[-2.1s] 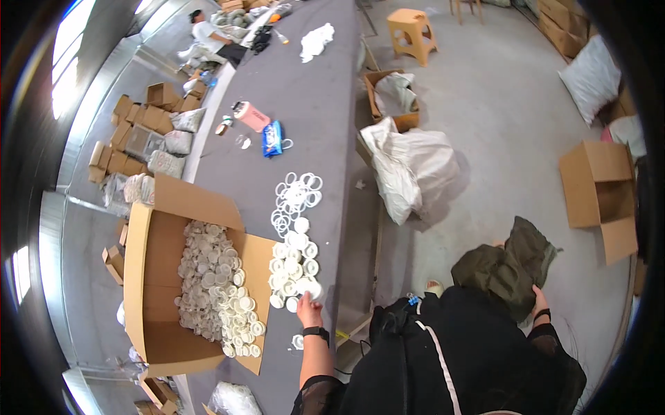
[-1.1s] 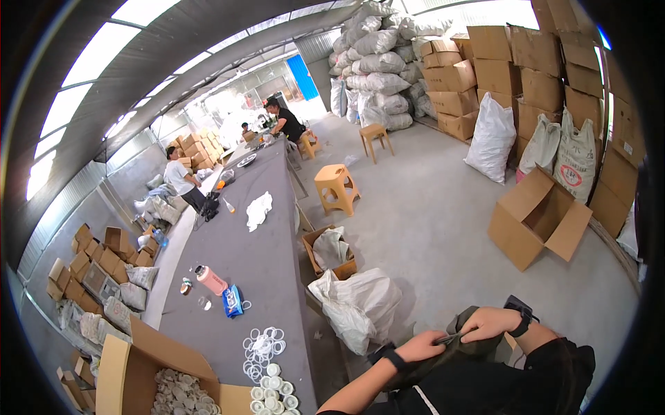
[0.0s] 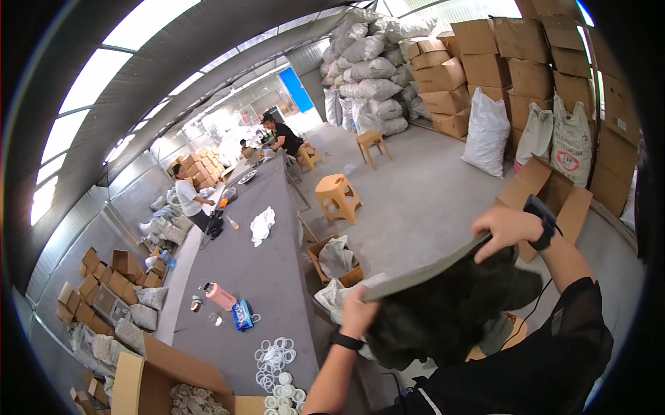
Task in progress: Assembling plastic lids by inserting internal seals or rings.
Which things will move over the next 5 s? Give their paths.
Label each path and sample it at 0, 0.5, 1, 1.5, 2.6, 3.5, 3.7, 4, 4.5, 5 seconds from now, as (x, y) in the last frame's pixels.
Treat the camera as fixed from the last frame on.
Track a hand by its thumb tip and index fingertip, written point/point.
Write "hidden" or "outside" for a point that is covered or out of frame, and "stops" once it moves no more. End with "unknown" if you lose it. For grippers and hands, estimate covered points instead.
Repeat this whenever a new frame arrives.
olive green jacket: (442, 306) (429, 278) (397, 271) (435, 300) (488, 309) (493, 346) (504, 345) (495, 334) (474, 329) (474, 329)
left hand: (384, 297)/(374, 295) (398, 256)/(400, 250) (379, 260)/(364, 240) (436, 277)/(417, 251) (471, 329)/(465, 322) (385, 396)/(383, 396) (393, 393)/(390, 392) (374, 397)/(376, 397) outside outside
right hand: (480, 261)/(483, 244) (441, 226)/(431, 233) (462, 258)/(454, 212) (445, 296)/(426, 300) (498, 332)/(486, 331) (517, 356)/(504, 355) (514, 347)/(508, 356) (511, 335)/(522, 333) (361, 382)/(361, 386) outside

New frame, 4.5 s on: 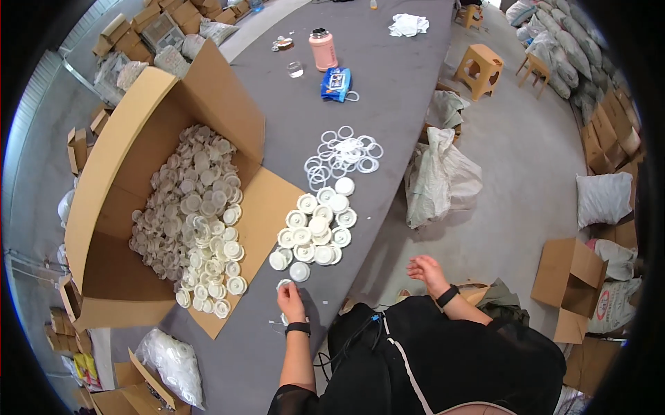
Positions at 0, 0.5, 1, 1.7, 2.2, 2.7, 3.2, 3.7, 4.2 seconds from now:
white plastic lid: (285, 285) (258, 258) (276, 256) (273, 202) hidden hidden hidden hidden hidden
white plastic lid: hidden hidden (280, 283) (284, 284) (313, 237) (351, 202) (326, 192) (298, 213) (279, 232)
white sealing ring: hidden hidden hidden hidden hidden (315, 188) (324, 195) (299, 216) (280, 233)
left hand: (292, 281)/(295, 286) (295, 272)/(276, 261) (296, 286)/(299, 280) (289, 287)/(286, 283) (293, 242)/(294, 244) (313, 193)/(308, 193) (320, 207)/(319, 200) (303, 237)/(301, 227) (278, 249)/(272, 245)
right hand: (420, 259)/(413, 261) (325, 272)/(322, 273) (300, 262)/(303, 273) (306, 228)/(304, 222) (312, 236)/(312, 240) (355, 202)/(349, 204) (338, 189)/(331, 194) (309, 217)/(304, 213) (292, 236)/(285, 229)

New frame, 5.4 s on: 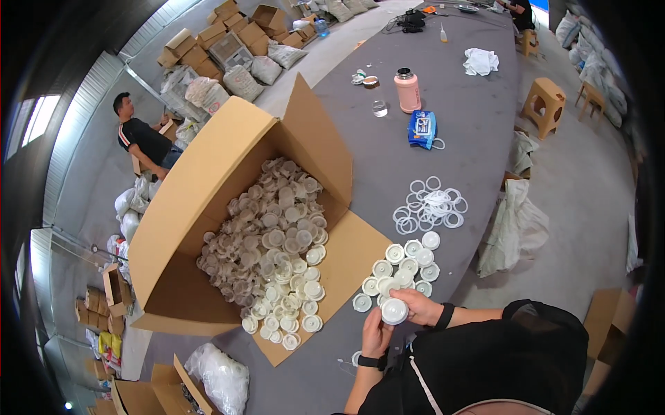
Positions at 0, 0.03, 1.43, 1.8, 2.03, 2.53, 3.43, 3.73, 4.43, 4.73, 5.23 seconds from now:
white plastic lid: (394, 310) (394, 310) (425, 257) (407, 264) hidden hidden hidden hidden hidden hidden hidden
white plastic lid: hidden hidden hidden hidden (357, 298) (352, 306) (341, 324) (344, 323) (354, 344) (369, 322) (378, 315)
white sealing ring: hidden hidden (406, 233) (385, 265) (345, 323) (335, 358) (338, 326) (343, 324) (354, 344) (369, 322) hidden
left hand: (374, 308)/(386, 304) (376, 309)/(386, 304) (396, 237)/(393, 234) (376, 269)/(374, 266) (343, 330)/(341, 329) (329, 365)/(330, 364) (334, 337)/(334, 336) (334, 337)/(336, 337) (333, 332)/(339, 327) (358, 341)/(338, 330) (376, 326)/(364, 314)
right hand: (393, 289)/(391, 301) (394, 288)/(391, 300) (432, 249)/(427, 250) (411, 258)/(406, 257) (359, 305)/(355, 303) (324, 329)/(319, 325) (352, 325)/(345, 323) (354, 325)/(350, 324) (349, 321)/(355, 335) (367, 312)/(373, 321) (382, 307)/(385, 314)

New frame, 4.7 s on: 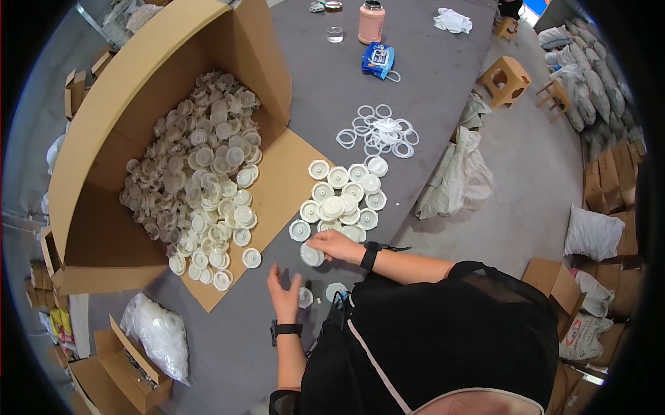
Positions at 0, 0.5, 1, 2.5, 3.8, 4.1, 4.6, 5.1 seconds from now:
white plastic lid: (251, 258) (251, 258) (257, 253) (378, 156) (306, 236) (307, 246) (315, 272) (289, 259)
white sealing ring: hidden hidden hidden (333, 157) (290, 235) (297, 246) (309, 270) (290, 256)
left hand: (299, 277)/(275, 265) (316, 260)/(302, 246) (253, 257)/(254, 253) (324, 162)/(326, 162) (283, 252)/(286, 250) (278, 253)/(293, 242) (284, 250)/(298, 247) (276, 266)/(273, 253)
right hand: (309, 241)/(315, 253) (323, 237)/(326, 246) (320, 249)/(322, 255) (368, 170)/(366, 177) (309, 245)/(304, 243) (315, 245)/(309, 249) (308, 247)/(312, 266) (300, 241)/(293, 250)

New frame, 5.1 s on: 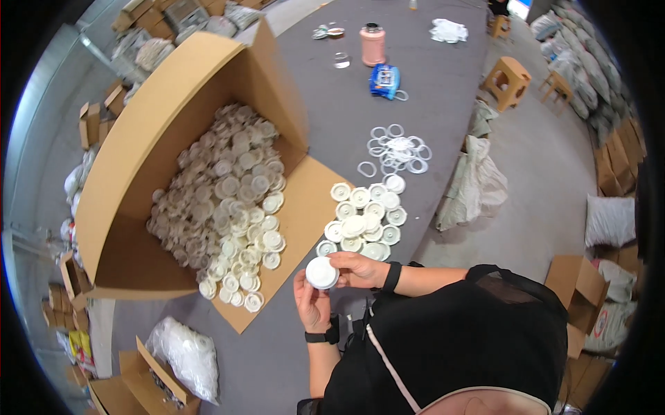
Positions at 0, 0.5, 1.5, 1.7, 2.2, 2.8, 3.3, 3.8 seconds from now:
white plastic lid: (321, 273) (329, 289) hidden hidden hidden hidden hidden hidden
white plastic lid: (253, 302) (254, 302) (324, 297) (323, 284) (318, 283) (319, 277) (318, 279) (331, 295)
white sealing ring: hidden hidden (301, 284) (311, 284) (307, 278) (314, 274) (313, 276) (327, 291)
left hand: (307, 283)/(304, 271) (265, 305)/(252, 303) (287, 290)/(286, 286) (307, 291)/(303, 287) (312, 293)/(307, 290) (310, 290)/(310, 290) (308, 291)/(305, 292) (305, 294)/(309, 287)
right hand: (330, 258)/(324, 267) (330, 285)/(329, 286) (325, 283)/(328, 289) (326, 277)/(327, 284) (326, 278)/(320, 276) (330, 269)/(325, 268) (327, 284)/(321, 279) (334, 276)/(333, 287)

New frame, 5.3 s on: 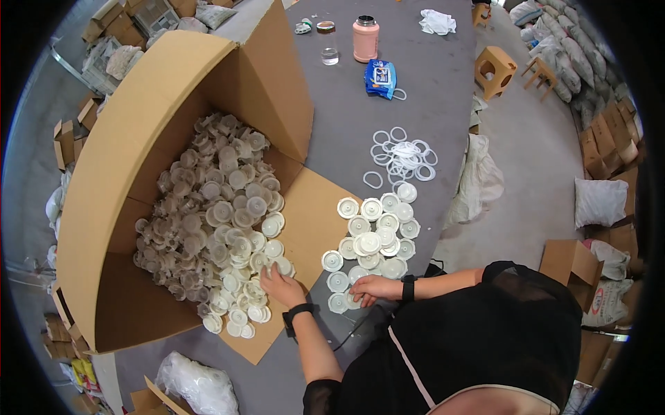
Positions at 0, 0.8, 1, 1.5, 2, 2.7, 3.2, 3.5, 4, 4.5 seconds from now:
white plastic lid: hidden (278, 277) (364, 242) (410, 205) (399, 196) (361, 274) (367, 325) (373, 335) (355, 271) hidden
white sealing ring: (373, 179) (373, 179) (373, 179) (371, 187) (396, 194) (368, 280) (376, 334) (381, 340) hidden hidden
left hand: (281, 276)/(274, 265) (287, 280)/(278, 277) (353, 245)/(350, 239) (360, 186)/(357, 183) (381, 204)/(378, 200) (345, 293)/(339, 291) (342, 333)/(342, 321) (350, 321)/(353, 315) (316, 275)/(308, 270) (303, 247)/(284, 245)
right hand: (355, 291)/(351, 294) (359, 272)/(351, 273) (376, 237)/(368, 239) (420, 201)/(415, 206) (406, 198)/(405, 202) (379, 295)/(365, 282) (381, 315)/(377, 324) (368, 313)/(374, 326) (361, 266)/(354, 262) (372, 238)/(366, 242)

